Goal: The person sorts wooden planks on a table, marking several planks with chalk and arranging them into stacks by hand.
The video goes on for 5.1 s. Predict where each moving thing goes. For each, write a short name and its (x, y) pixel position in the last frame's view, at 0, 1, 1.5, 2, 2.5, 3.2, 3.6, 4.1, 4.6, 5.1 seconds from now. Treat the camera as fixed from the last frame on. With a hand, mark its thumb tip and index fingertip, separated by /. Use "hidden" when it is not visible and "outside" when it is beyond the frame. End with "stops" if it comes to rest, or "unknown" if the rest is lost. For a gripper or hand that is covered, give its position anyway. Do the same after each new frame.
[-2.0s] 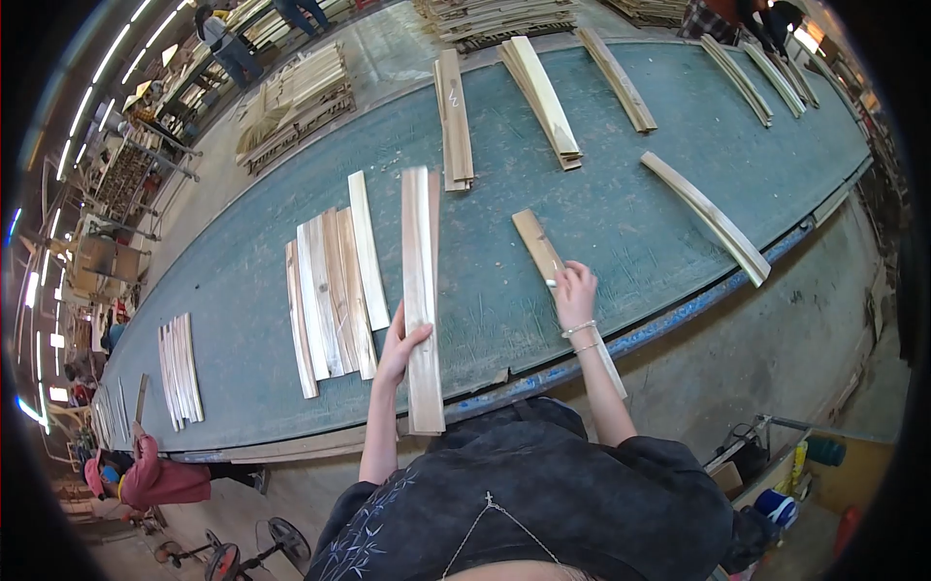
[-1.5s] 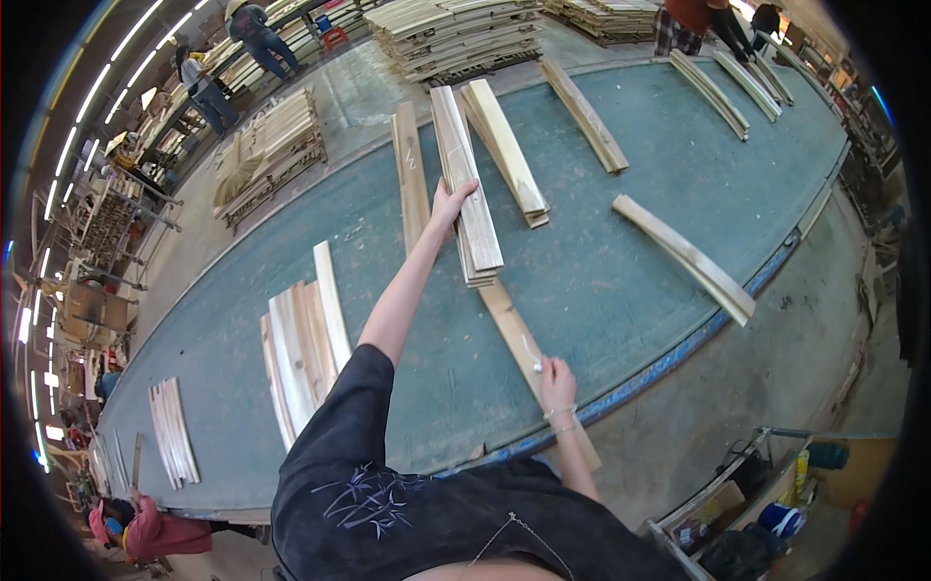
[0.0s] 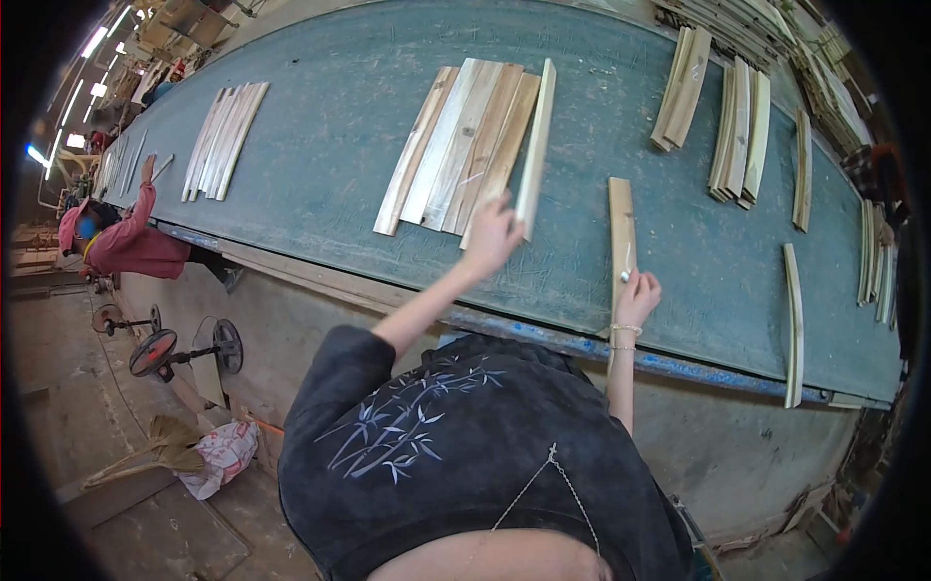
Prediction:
tan plank with chalk squiggle: (624, 259) (613, 276) (531, 233) (634, 277) (631, 281) stops
pale cream plank: (535, 150) (542, 218) (542, 218) (542, 218) (542, 218) (540, 220) (533, 210) (523, 222) (522, 214) (527, 213)
light brown plank: (508, 150) (504, 192) (512, 208) (614, 246) stops
brown plank with chalk line: (486, 148) (486, 148) (486, 148) (486, 148) (486, 148) (487, 200) (513, 208) (518, 208) hidden hidden
greyish plank with dark knot: (464, 145) (464, 145) (464, 145) (464, 145) (464, 145) (464, 145) (464, 145) (464, 145) (464, 145) (481, 90)
white and tan plank: (441, 141) (441, 141) (441, 141) (441, 141) (441, 141) (441, 141) (441, 141) (441, 141) (426, 139) (428, 124)
left hand: (520, 224)/(513, 217) (494, 260)/(498, 237) (495, 290)/(509, 284) (462, 232)/(427, 194) (445, 221)/(428, 188) (456, 240)/(485, 256) (507, 313)/(488, 269) (423, 224)/(401, 198) (393, 219)/(406, 222) (460, 188)/(474, 182)
right hand: (637, 272)/(640, 273) (628, 274)/(610, 282) (538, 212)/(525, 227) (629, 273)/(617, 287) (612, 261)/(605, 261) (555, 241)/(538, 251) (526, 257)/(504, 241) (543, 255)/(533, 265) (540, 266)/(537, 273) (541, 268)/(537, 274)

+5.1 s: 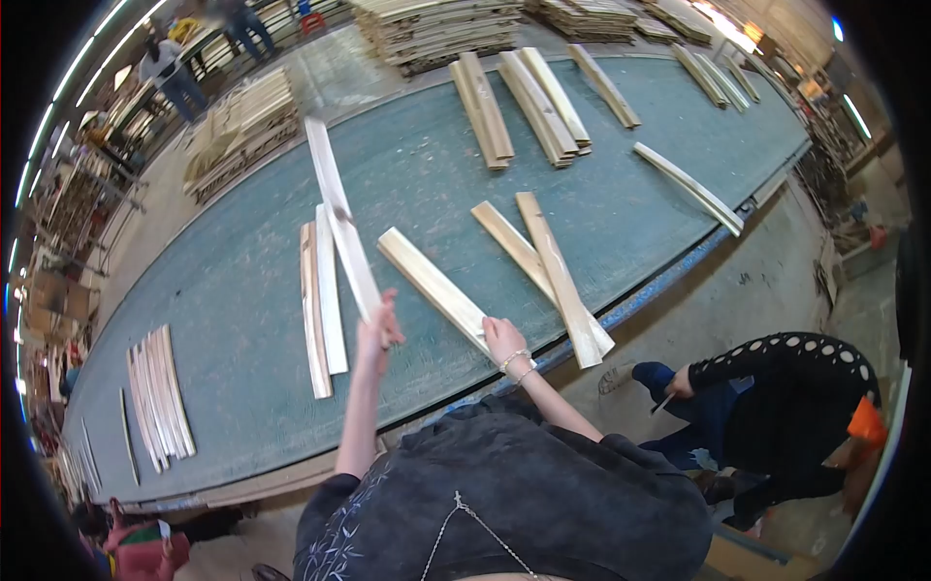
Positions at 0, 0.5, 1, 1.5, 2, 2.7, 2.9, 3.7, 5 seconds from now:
tan plank with chalk squiggle: (560, 277) (560, 277) (560, 277) (560, 277) (560, 277) (556, 274) (546, 248) (500, 268) (376, 371)
light brown plank: (524, 260) (524, 260) (524, 260) (524, 260) (524, 260) (524, 260) (512, 249) hidden (353, 381)
greyish plank with dark knot: (345, 225) (330, 149) (335, 173) (333, 185) stops
white and tan plank: (329, 290) (329, 290) (329, 290) (329, 290) (291, 301) (324, 363) (333, 366) (320, 384) (334, 387)
reddish plank with knot: (313, 309) (313, 309) (313, 309) (313, 309) (313, 309) (313, 309) (313, 309) (313, 309) (285, 369)
left hand: (388, 304)/(393, 295) (349, 186)/(340, 202) (341, 228)/(316, 223) (340, 362)/(298, 357) (320, 355)/(312, 352) (326, 386)/(357, 380) (364, 387)/(390, 385) (362, 402)/(381, 403) (286, 411)/(327, 401)
right hand: (486, 319)/(487, 327) (487, 321)/(487, 328) (489, 322)/(490, 325) (486, 319)/(489, 327) (484, 319)/(488, 321) (540, 276)/(549, 276) (540, 273)/(545, 271) (493, 259)/(481, 269) (370, 356)/(370, 373)

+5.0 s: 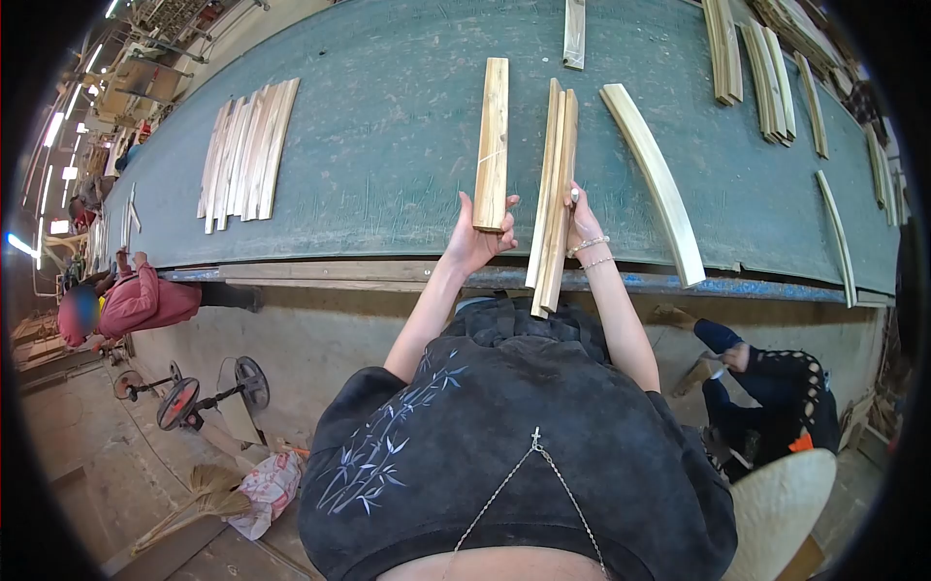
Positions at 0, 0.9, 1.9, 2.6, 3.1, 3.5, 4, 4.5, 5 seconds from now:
tan plank with chalk squiggle: (563, 200) (560, 194) (550, 174) stops
pale cream plank: (658, 179) (658, 179) (658, 181) (588, 185) (492, 181) (494, 176) (489, 172) (481, 175) (484, 179)
light brown plank: (553, 196) (545, 170) (551, 143) stops
white and tan plank: (544, 189) hidden hidden hidden hidden hidden hidden (555, 225) (555, 225)
reddish plank with knot: (492, 145) (494, 157) (478, 170) (478, 160) (462, 151) (468, 150) (454, 145) (433, 125) (396, 133)
left hand: (459, 192)/(518, 201) (516, 247)/(502, 239) (465, 225)/(502, 232) (473, 218)/(486, 227) (475, 234)/(481, 235) (485, 240)/(489, 236) (472, 234)/(479, 235) (287, 192)/(265, 194) (260, 190)/(269, 195)
right hand: (574, 183)/(565, 198) (542, 183)/(540, 194) (644, 168)/(651, 176) (615, 175)/(598, 196) (495, 168)/(484, 172) (508, 170)/(499, 189) (502, 164)/(494, 185) (458, 165)/(456, 181) (465, 161)/(462, 183)

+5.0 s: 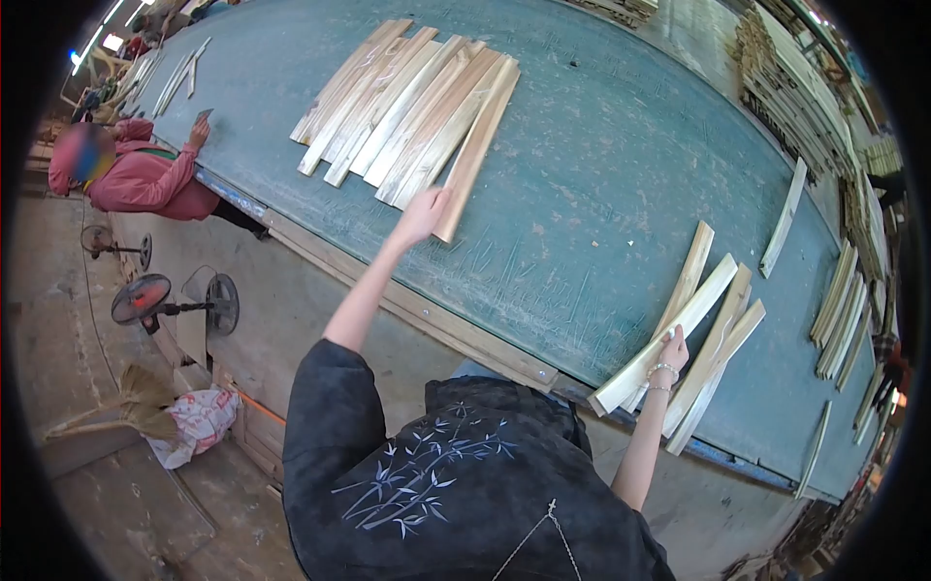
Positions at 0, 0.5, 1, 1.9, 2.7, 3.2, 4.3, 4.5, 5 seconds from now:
pale cream plank: (669, 334) (617, 294) (622, 295) (623, 300) (623, 300) (623, 300) (651, 330) (636, 327) (664, 323)
reddish plank with knot: (684, 288) (684, 288) (684, 288) (684, 288) (684, 288) (684, 288) (653, 311) (641, 304) (675, 305)
tan plank with curved chalk marks: (477, 153) (504, 192) (546, 238) (715, 407) (517, 268) (490, 244) stops
light tan plank: (452, 134) (452, 134) (452, 134) (452, 134) (452, 134) (452, 134) (522, 171) (610, 290) (653, 282)
left hand: (452, 195)/(450, 200) (495, 264)/(520, 266) (546, 315)/(566, 298) (683, 475)/(679, 471) (478, 345)/(490, 384) (409, 217)/(376, 187) (460, 241)/(449, 231) (538, 336)/(532, 316) (605, 382)/(606, 312)
right hand: (681, 325)/(665, 338) (616, 293)/(613, 287) (658, 320)/(639, 323) (721, 447)/(710, 436) (607, 349)/(585, 348) (642, 333)/(625, 337) (657, 347)/(649, 324) (643, 351)/(619, 353) (645, 350)/(637, 335)

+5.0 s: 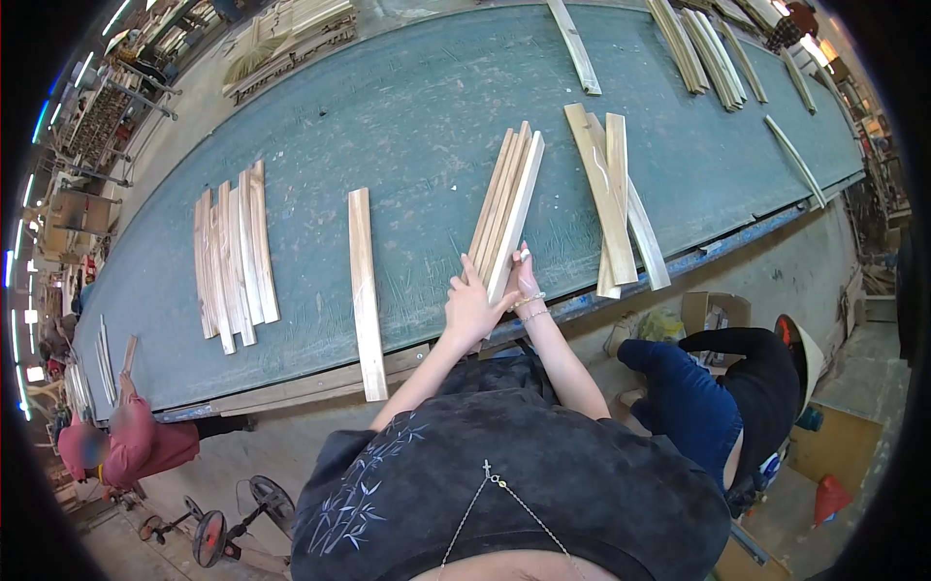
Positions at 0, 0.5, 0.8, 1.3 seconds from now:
pale cream plank: (516, 215) (529, 213) (495, 213) (381, 72)
reddish plank with knot: (503, 196) (513, 204) (468, 154) (397, 85)
light tan plank: (490, 196) (501, 201) (464, 157) (407, 96)
left hand: (511, 299)/(457, 255) (513, 281)/(480, 250) (506, 241)/(475, 243) (380, 99)/(401, 105)
right hand: (528, 246)/(513, 242) (561, 287)/(557, 307) (565, 303)/(567, 311) (567, 339)/(573, 326)

